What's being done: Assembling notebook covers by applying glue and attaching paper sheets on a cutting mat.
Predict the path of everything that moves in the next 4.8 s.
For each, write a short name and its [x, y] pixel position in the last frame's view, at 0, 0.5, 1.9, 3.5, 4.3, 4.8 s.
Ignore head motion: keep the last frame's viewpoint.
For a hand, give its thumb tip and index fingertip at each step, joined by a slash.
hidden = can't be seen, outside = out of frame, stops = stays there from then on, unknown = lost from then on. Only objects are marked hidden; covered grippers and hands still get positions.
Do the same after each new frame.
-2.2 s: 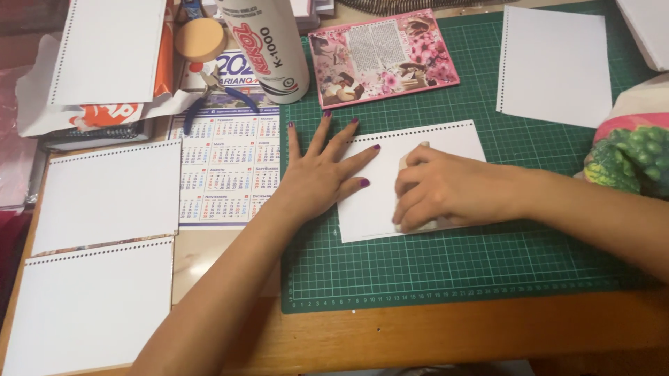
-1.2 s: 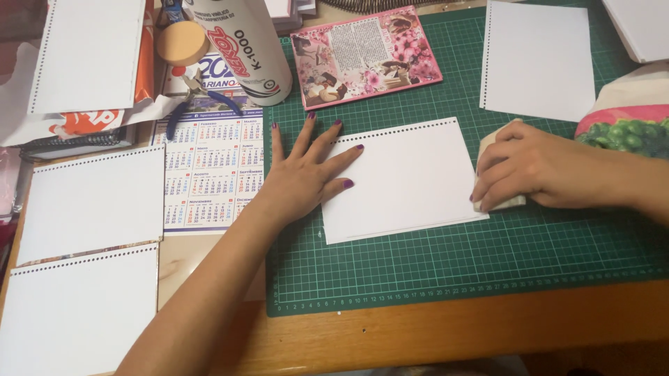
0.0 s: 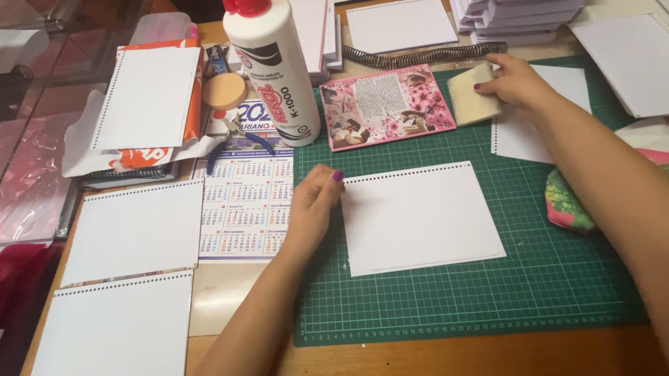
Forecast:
pink, green and white towel: [601, 183] [601, 183] outside outside outside outside
left hand: [339, 174]/[340, 200] [337, 179]/[336, 161] [566, 200]/[599, 185] [603, 185]/[633, 173] [664, 212]/[662, 157] [643, 176]/[666, 157]
right hand: [477, 90]/[487, 56] [604, 150]/[580, 134] [646, 224]/[660, 206] outside [663, 163]/[664, 150] [664, 215]/outside

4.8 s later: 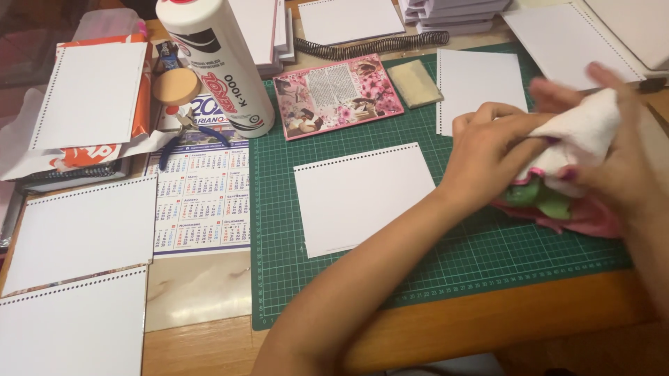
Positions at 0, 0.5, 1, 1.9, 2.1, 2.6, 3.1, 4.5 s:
pink, green and white towel: [565, 167] [603, 184] [549, 186] [561, 192] [568, 194] [577, 193] [540, 199] [573, 219]
left hand: [546, 140]/[563, 122] [401, 168]/[408, 146] [400, 202]/[393, 159] stops
right hand: [561, 172]/[591, 75] [570, 115]/[580, 83] [432, 180]/[419, 169] [484, 225]/[445, 225] [484, 226]/[455, 226] [499, 220]/[465, 216] [452, 227]/[416, 225] [492, 236]/[458, 222]

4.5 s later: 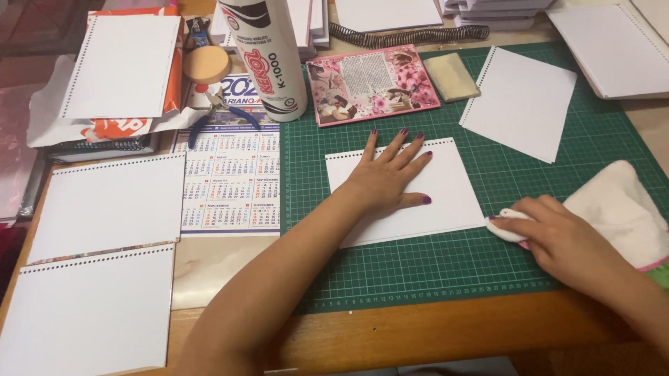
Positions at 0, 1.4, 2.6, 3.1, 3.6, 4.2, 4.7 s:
pink, green and white towel: [617, 225] [464, 230] [464, 227] [530, 239] [540, 226] [536, 231] [535, 229]
left hand: [431, 197]/[431, 151] [364, 186]/[365, 153] [366, 186]/[366, 154] [332, 158]/[337, 145] [320, 152]/[332, 153] [341, 158]/[330, 132] [347, 153]/[343, 132]
right hand: [525, 237]/[491, 220] [372, 230]/[348, 222] [359, 264]/[353, 263] [512, 191]/[463, 183] [518, 158]/[503, 142] [501, 166]/[478, 148] [503, 164]/[479, 146]

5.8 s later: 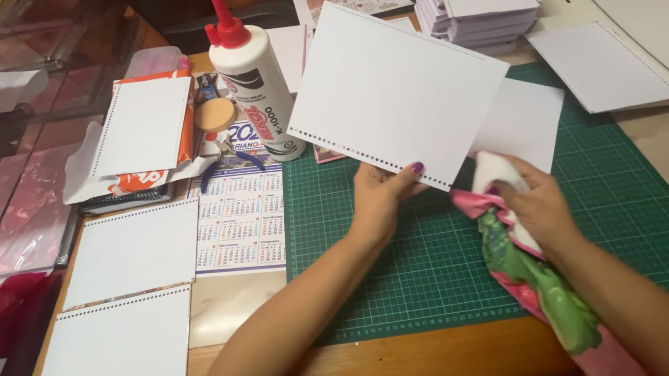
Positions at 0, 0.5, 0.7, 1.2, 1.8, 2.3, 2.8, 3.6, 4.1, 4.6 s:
white punched notebook cover: [397, 96] [418, 104] [412, 114] [383, 140] [405, 178] [415, 172] [422, 148] [418, 158] [407, 198] [384, 149]
pink, green and white towel: [528, 266] [530, 268] [535, 257] [607, 241] [618, 183] [574, 131] stops
left hand: [420, 169]/[411, 152] [429, 183]/[423, 172] [415, 196]/[407, 183] [381, 211]/[377, 196] [370, 208]/[372, 184] [367, 202]/[377, 178] [351, 199]/[355, 225] [335, 199]/[351, 186] [325, 189]/[321, 164] [330, 185]/[334, 201]
right hand: [490, 188]/[490, 158] [478, 182]/[478, 166] [502, 161]/[500, 159] [601, 216]/[592, 231] [555, 109]/[541, 81] [462, 151]/[460, 132] [470, 151]/[459, 138] [484, 146]/[481, 143] [471, 149]/[467, 156] [458, 164]/[462, 171]

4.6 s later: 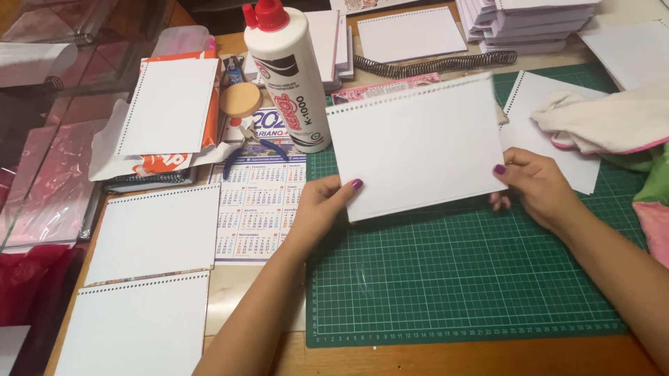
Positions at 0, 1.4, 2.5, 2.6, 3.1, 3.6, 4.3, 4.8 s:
white punched notebook cover: [416, 148] [265, 225] [257, 236] [253, 236] [256, 239] stops
pink, green and white towel: [629, 141] [629, 141] [629, 141] [629, 141] [629, 141] [629, 141] outside outside
left hand: [357, 182]/[360, 199] [295, 244]/[285, 212] [291, 253]/[273, 223] [288, 253]/[270, 223] [300, 253]/[280, 220] [379, 244]/[374, 209] [567, 216]/[559, 181] [647, 194]/[632, 111]
right hand: [494, 170]/[497, 177] [301, 214]/[304, 182] [307, 222]/[294, 195] [305, 223]/[291, 197] [360, 204]/[341, 182] [551, 166]/[539, 150] [593, 172]/[571, 141] [653, 100]/[647, 99]

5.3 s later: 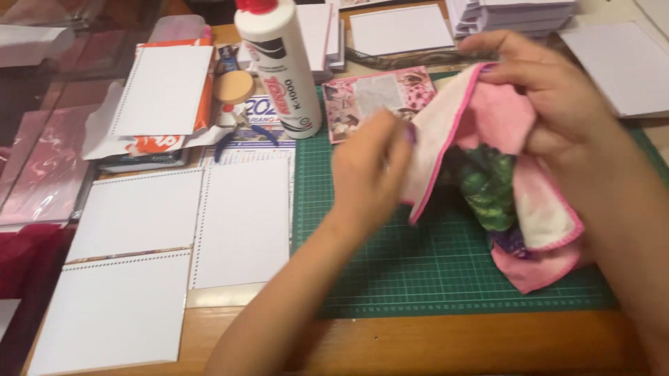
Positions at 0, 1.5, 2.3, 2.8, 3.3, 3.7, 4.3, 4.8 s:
pink, green and white towel: [497, 172] [468, 208] [449, 227] [466, 227] [499, 237] [528, 228] outside [638, 145]
left hand: [406, 133]/[405, 154] [322, 221]/[324, 191] [321, 219]/[322, 190] [321, 219]/[322, 190] [321, 221]/[321, 188] [323, 221]/[324, 188] [383, 212]/[391, 185] [444, 231]/[441, 187]
right hand: [478, 78]/[465, 49] [352, 234]/[352, 220] [332, 279]/[333, 268] [370, 249]/[368, 242] [491, 213]/[467, 193] [495, 247]/[499, 220] [661, 149]/[641, 155] [648, 153]/[665, 122]

